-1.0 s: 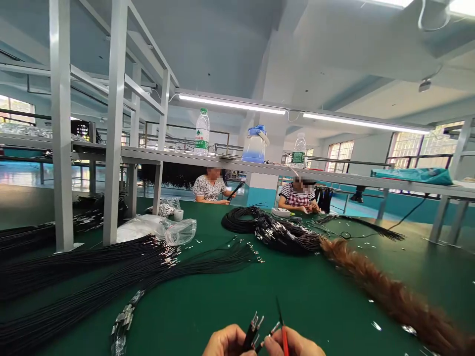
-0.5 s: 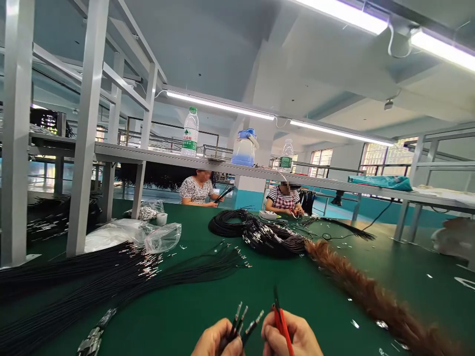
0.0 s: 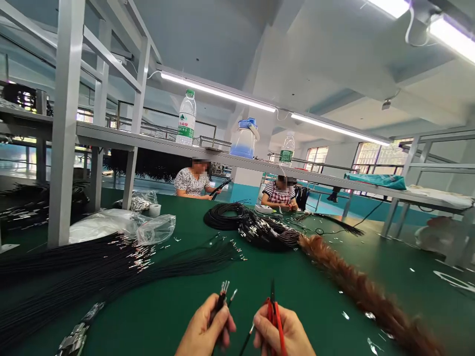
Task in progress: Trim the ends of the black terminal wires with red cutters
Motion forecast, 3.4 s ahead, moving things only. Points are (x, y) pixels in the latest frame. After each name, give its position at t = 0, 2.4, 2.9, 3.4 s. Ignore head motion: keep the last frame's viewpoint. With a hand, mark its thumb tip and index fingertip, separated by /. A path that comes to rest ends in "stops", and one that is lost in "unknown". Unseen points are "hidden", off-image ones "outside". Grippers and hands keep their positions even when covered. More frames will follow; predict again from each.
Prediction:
red-handled cutters: (274, 312) hidden (258, 353) outside
bunch of black terminal wires: (220, 306) (223, 323) (227, 340) outside
left hand: (236, 310)/(232, 326) (241, 328)/(240, 347) unknown

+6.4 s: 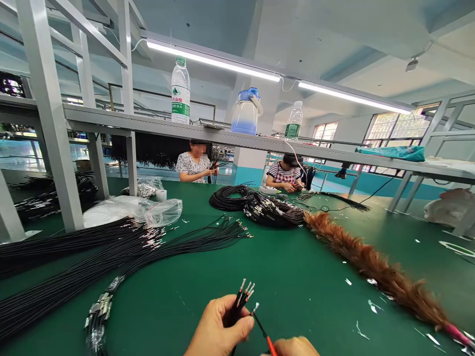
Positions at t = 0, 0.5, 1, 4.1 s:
bunch of black terminal wires: (237, 308) (237, 302) (232, 294) outside
left hand: (258, 318)/(249, 323) (249, 307)/(248, 330) (245, 305)/(242, 330) outside

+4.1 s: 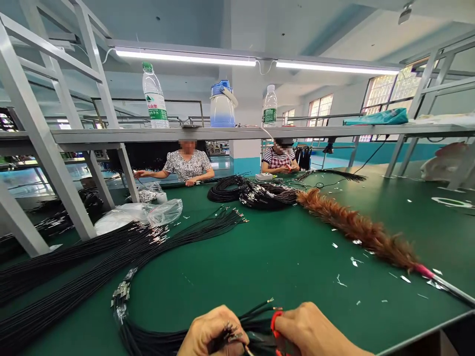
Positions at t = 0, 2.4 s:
left hand: (247, 346)/(251, 353) (242, 334)/(245, 348)
right hand: (286, 350)/(294, 352) (265, 344)/(284, 342)

